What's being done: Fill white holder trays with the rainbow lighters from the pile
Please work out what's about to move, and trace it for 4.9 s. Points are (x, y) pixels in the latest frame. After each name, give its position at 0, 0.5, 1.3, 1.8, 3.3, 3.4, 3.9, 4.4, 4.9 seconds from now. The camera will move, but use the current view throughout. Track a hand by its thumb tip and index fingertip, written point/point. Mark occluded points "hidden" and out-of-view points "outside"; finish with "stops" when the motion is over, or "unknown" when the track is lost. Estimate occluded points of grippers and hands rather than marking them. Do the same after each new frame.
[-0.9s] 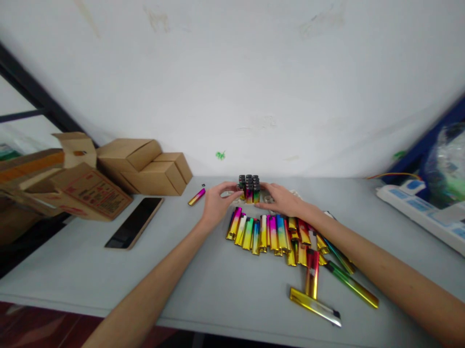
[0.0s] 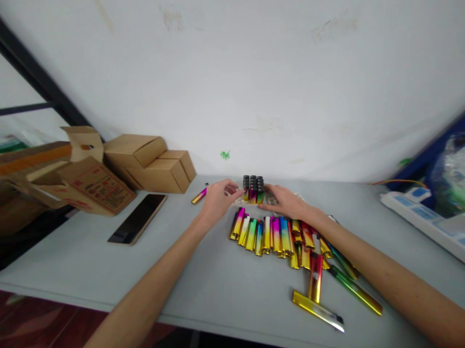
magenta and gold lighter: (238, 222) (239, 219) (236, 193) (233, 193) (239, 190) (242, 192) (246, 194) stops
left hand: (244, 192)/(238, 192) (247, 212)/(234, 220) (241, 181)/(246, 191) (247, 188)/(237, 199) (245, 192)/(241, 186) (247, 195)/(242, 188) (249, 197)/(247, 192) (249, 195)/(247, 189) (250, 197)/(245, 193)

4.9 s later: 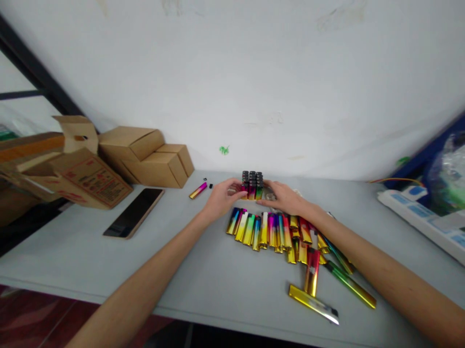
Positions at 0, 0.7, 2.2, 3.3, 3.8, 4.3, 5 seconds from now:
blue and gold lighter: (232, 221) (232, 221) (232, 193) (232, 185) (234, 186) (234, 183) (235, 180)
left hand: (248, 193)/(244, 189) (240, 203)/(228, 207) (241, 189)/(232, 201) (232, 178)/(235, 182) (233, 181)/(237, 185) unknown

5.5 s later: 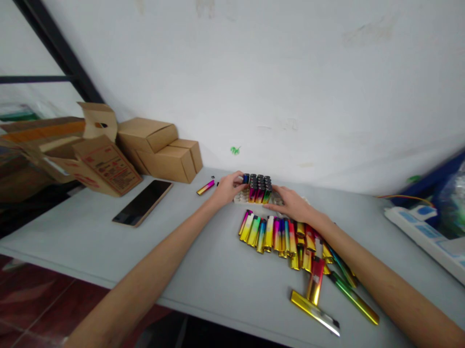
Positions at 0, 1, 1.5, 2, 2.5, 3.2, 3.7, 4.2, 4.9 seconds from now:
silver and gold lighter: (246, 228) (247, 229) (244, 217) (241, 190) (237, 185) (239, 190) (237, 186) (237, 179) (244, 184)
left hand: (249, 186)/(248, 181) (253, 213)/(241, 218) (250, 216)/(238, 223) (250, 191)/(248, 195) (250, 179)/(238, 195) (243, 180)/(240, 195) (240, 172)/(246, 187) (246, 179)/(244, 176) (247, 185)/(244, 179)

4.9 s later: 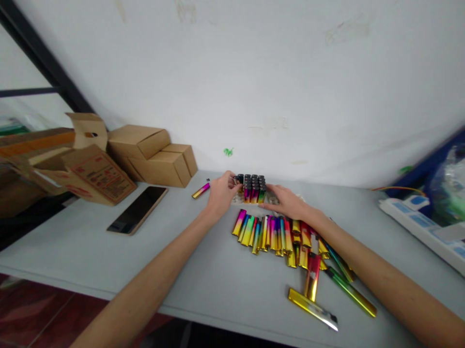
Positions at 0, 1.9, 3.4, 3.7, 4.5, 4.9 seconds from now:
magenta and gold lighter: (239, 222) hidden (233, 180) (235, 184) (239, 187) (240, 187)

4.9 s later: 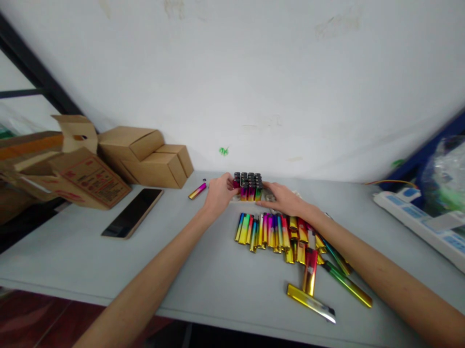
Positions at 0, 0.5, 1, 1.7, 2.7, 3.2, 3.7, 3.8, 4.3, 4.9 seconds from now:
magenta and gold lighter: (270, 231) (270, 231) (270, 231) (261, 221) (236, 193) (231, 190) (228, 180) (228, 178) (234, 187) (237, 189)
left hand: (238, 191)/(235, 186) (236, 187)/(230, 183) (272, 249)/(278, 213) (271, 239)/(275, 206) (241, 177)/(245, 196) (235, 182)/(232, 197) (234, 171)/(239, 172) (235, 173)/(237, 170) (240, 190)/(232, 184) (242, 192)/(236, 194)

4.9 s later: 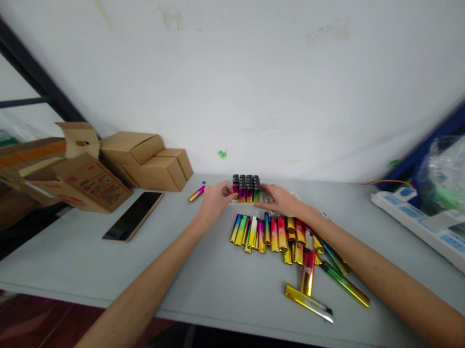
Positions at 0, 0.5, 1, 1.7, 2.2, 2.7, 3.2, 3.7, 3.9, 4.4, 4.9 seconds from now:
magenta and gold lighter: (262, 236) (262, 236) (261, 233) (238, 189) (231, 193) (227, 193) (225, 183) (229, 186) (234, 191) stops
left hand: (240, 194)/(235, 196) (246, 203)/(240, 204) (263, 255)/(268, 220) (244, 189)/(242, 175) (237, 181)/(238, 190) (230, 186)/(227, 198) (229, 173)/(234, 180) (236, 184)/(228, 178) (240, 192)/(232, 186) (241, 195)/(235, 192) (240, 199)/(230, 202)

